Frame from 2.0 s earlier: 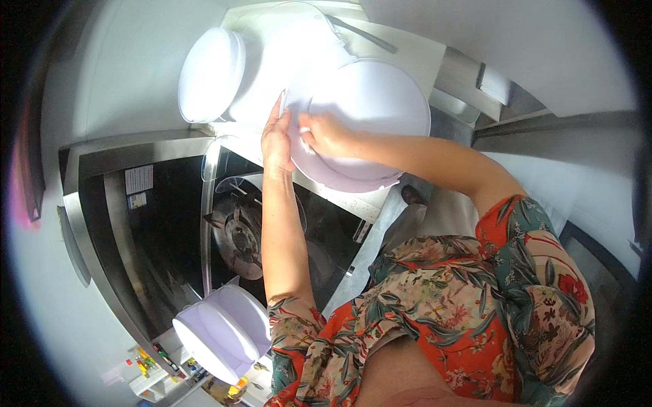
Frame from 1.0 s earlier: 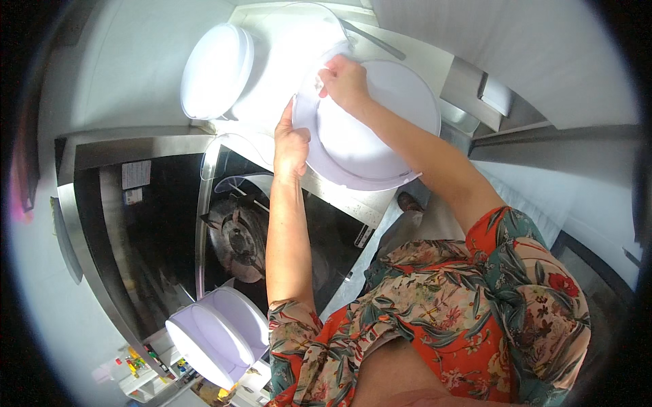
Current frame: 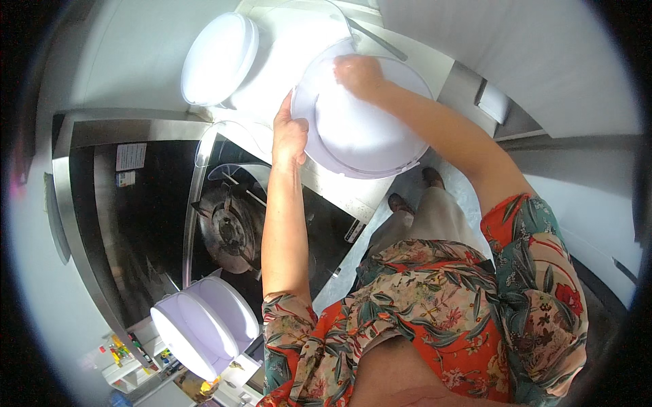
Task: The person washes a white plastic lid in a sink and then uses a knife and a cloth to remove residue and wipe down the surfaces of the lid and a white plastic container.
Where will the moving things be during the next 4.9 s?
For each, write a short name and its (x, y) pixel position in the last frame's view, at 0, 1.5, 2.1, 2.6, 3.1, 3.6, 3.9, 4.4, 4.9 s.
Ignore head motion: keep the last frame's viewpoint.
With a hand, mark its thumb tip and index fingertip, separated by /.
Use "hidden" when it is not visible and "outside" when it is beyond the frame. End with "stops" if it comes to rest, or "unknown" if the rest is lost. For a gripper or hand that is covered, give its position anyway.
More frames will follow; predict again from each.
round lavender-white plastic container tray: (363, 113) (365, 112) (371, 121) (345, 131) (327, 138) (319, 145) (323, 142) (318, 145) (318, 145)
small white wiping cloth: (334, 69) (346, 107) (390, 91) (377, 121) (356, 153) (359, 114) (363, 115) stops
left hand: (306, 127)/(302, 91) (306, 123)/(303, 89) (308, 126)/(305, 91) (274, 108)/(278, 79) (350, 167)/(342, 148) (390, 157)/(361, 131) (401, 159)/(374, 130) (365, 149)/(354, 131) (356, 147)/(354, 143)
right hand: (339, 76)/(341, 74) (351, 115)/(348, 111) (390, 89)/(390, 86) (379, 118)/(371, 118) (379, 139)/(367, 137) (336, 79)/(341, 72) (337, 75)/(348, 72) (375, 90)/(377, 88) (372, 58)/(373, 49)

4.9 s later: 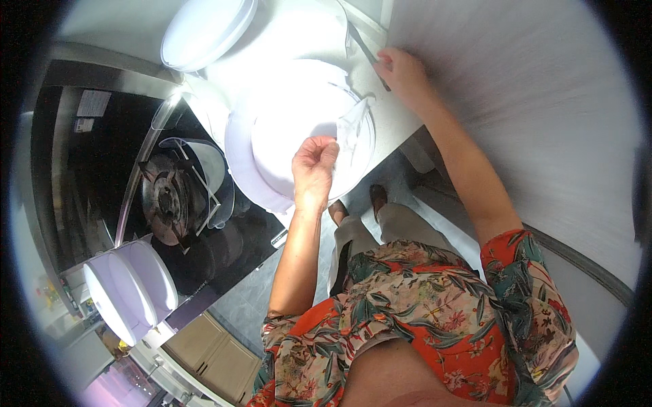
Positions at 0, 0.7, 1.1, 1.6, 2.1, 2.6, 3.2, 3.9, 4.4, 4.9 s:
round lavender-white plastic container tray: (302, 137) (302, 137) (302, 137) (302, 137) (311, 126) (311, 115) (325, 115) (323, 119) (330, 116) (322, 117)
small white wiping cloth: (350, 125) (358, 131) (356, 131) (355, 132) (364, 105) (381, 122) (383, 91) (362, 82) (376, 87) (395, 132)
metal table knife: (369, 54) (383, 64) (410, 123) (390, 157) (374, 98) (412, 133) (405, 104) (376, 74) (405, 91) (433, 153)
left hand: (334, 148)/(334, 144) (349, 145)/(345, 137) (346, 129)/(348, 125) (340, 138)/(333, 127) (373, 157)/(348, 124) (380, 144)/(364, 112) (389, 148)/(378, 116) (394, 154)/(381, 122) (399, 152)/(381, 119) (389, 147)/(367, 112)
right hand: (377, 69)/(381, 61) (383, 72)/(389, 70) (410, 129)/(411, 136) (397, 171)/(395, 160) (398, 124)/(384, 97) (424, 141)/(414, 134) (424, 126)/(409, 100) (396, 85)/(381, 70) (426, 107)/(418, 96) (431, 151)/(428, 156)

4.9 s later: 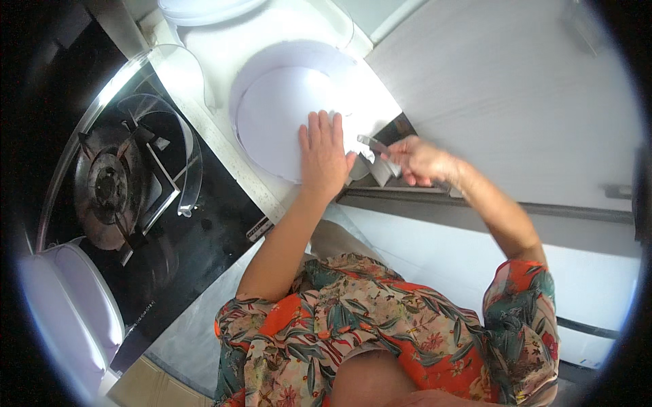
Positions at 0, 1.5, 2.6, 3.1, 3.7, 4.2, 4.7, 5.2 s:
round lavender-white plastic container tray: (293, 116) (292, 108) (281, 108) (281, 107) (287, 105) (286, 115) (268, 126) (285, 121)
small white wiping cloth: (360, 139) (365, 131) (343, 112) (343, 107) (347, 128) (346, 152) (311, 182) (274, 191)
metal table knife: (398, 160) (420, 144) (368, 112) (375, 125) (390, 144) (370, 133) (331, 162) (306, 172)
left hand: (351, 154)/(336, 117) (358, 127)/(367, 118) (336, 156)/(338, 134) (336, 152)/(337, 125) (336, 148)/(339, 121) (284, 194)/(263, 177) (239, 174)/(217, 169) (241, 165)/(222, 153)
right hand: (394, 158)/(389, 163) (416, 143)/(406, 145) (376, 124)/(373, 120) (382, 135)/(383, 137) (380, 146)/(380, 154) (374, 135)/(384, 133) (342, 163)/(352, 163) (300, 183)/(304, 187)

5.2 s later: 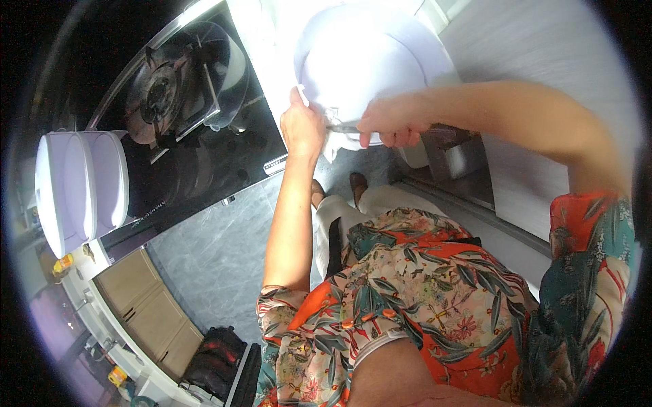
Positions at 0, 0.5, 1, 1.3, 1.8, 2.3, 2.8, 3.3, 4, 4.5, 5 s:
round lavender-white plastic container tray: (367, 73) (353, 44) (352, 43) (354, 41) (350, 47) (349, 57) (349, 57) (349, 57) (349, 57) (349, 57) (346, 67)
small white wiping cloth: (337, 137) (346, 112) (331, 106) (327, 107) (322, 96) (335, 132) (353, 136) (326, 122) (339, 112) (344, 92) (323, 97)
metal table knife: (375, 128) (369, 101) (342, 96) (337, 96) (350, 91) (387, 128) (384, 111) (387, 85) (366, 81) (385, 121) (358, 61)
left hand: (310, 106)/(294, 90) (306, 83)/(292, 77) (306, 83)/(292, 77) (302, 84)/(292, 82) (302, 81)/(292, 95) (325, 152)/(323, 149) (340, 167)/(339, 161) (300, 146)/(293, 140) (325, 117)/(325, 110) (353, 124)/(352, 104) (309, 115)/(287, 106)
right hand: (366, 137)/(368, 144) (386, 105)/(389, 103) (365, 102)/(366, 105) (361, 104)/(367, 110) (349, 95)/(361, 100) (387, 134)/(395, 144) (361, 116)/(367, 123) (364, 87)/(373, 89) (352, 85)/(351, 97) (374, 115)/(377, 122) (331, 77)/(323, 75)

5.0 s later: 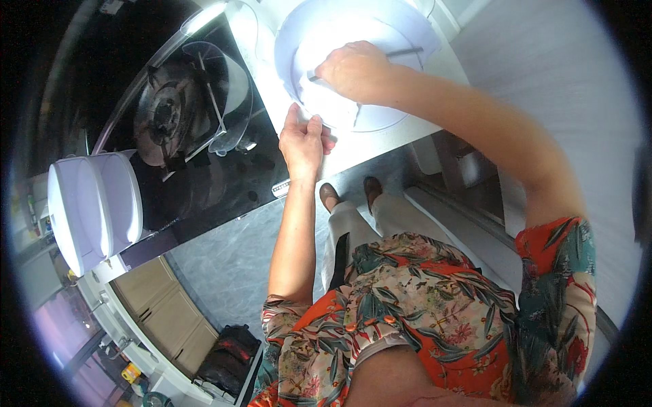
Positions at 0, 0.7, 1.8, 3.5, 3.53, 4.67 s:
round lavender-white plastic container tray: (354, 67) (375, 82) (375, 85) (368, 75) (368, 75) (394, 83)
small white wiping cloth: (330, 102) (335, 90) (341, 107) (350, 44) (350, 45) (396, 55)
metal table knife: (367, 62) (342, 28) (372, 54) (416, 23) (415, 22) (430, 59)
left hand: (317, 119)/(294, 109) (314, 115)/(304, 99) (327, 125)/(308, 106) (351, 131)/(335, 107) (351, 131)/(334, 107) (380, 150)/(348, 99)
right hand: (338, 80)/(330, 77) (330, 68)/(323, 70) (343, 87)/(340, 85) (384, 28)/(384, 30) (382, 28)/(382, 30) (423, 61)/(422, 62)

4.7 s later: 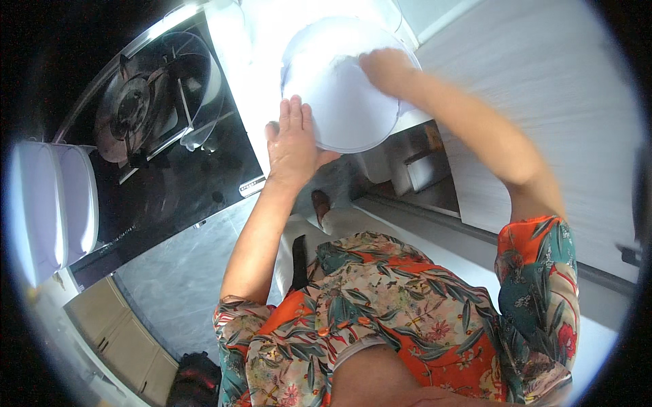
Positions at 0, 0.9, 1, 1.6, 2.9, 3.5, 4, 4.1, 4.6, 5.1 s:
round lavender-white plastic container tray: (346, 90) (357, 77) (355, 77) (345, 87) (325, 98) (312, 86) (326, 70) (323, 71) (329, 70) (333, 89)
small white wiping cloth: (348, 66) (365, 74) (362, 73) (346, 94) (351, 33) (366, 113) (349, 80) (343, 98) (369, 88) (343, 138)
metal table knife: (381, 68) (403, 89) (401, 89) (411, 56) hidden (400, 55) stops
left hand: (332, 155)/(302, 106) (342, 129)/(317, 90) (340, 129)/(317, 90) (328, 132)/(320, 107) (269, 46)/(262, 47) (317, 25)/outside (343, 122)/(356, 71) (339, 122)/(352, 72) (358, 121)/(361, 75) (371, 68)/(360, 89)
right hand: (373, 71)/(372, 73) (396, 93)/(392, 89) (396, 92)/(391, 86) (413, 63)/(414, 56) (352, 37)/(355, 32) (367, 103)/(364, 102) (354, 59)/(347, 55) (349, 76)/(344, 71) (366, 77)/(370, 71) (340, 123)/(351, 116)

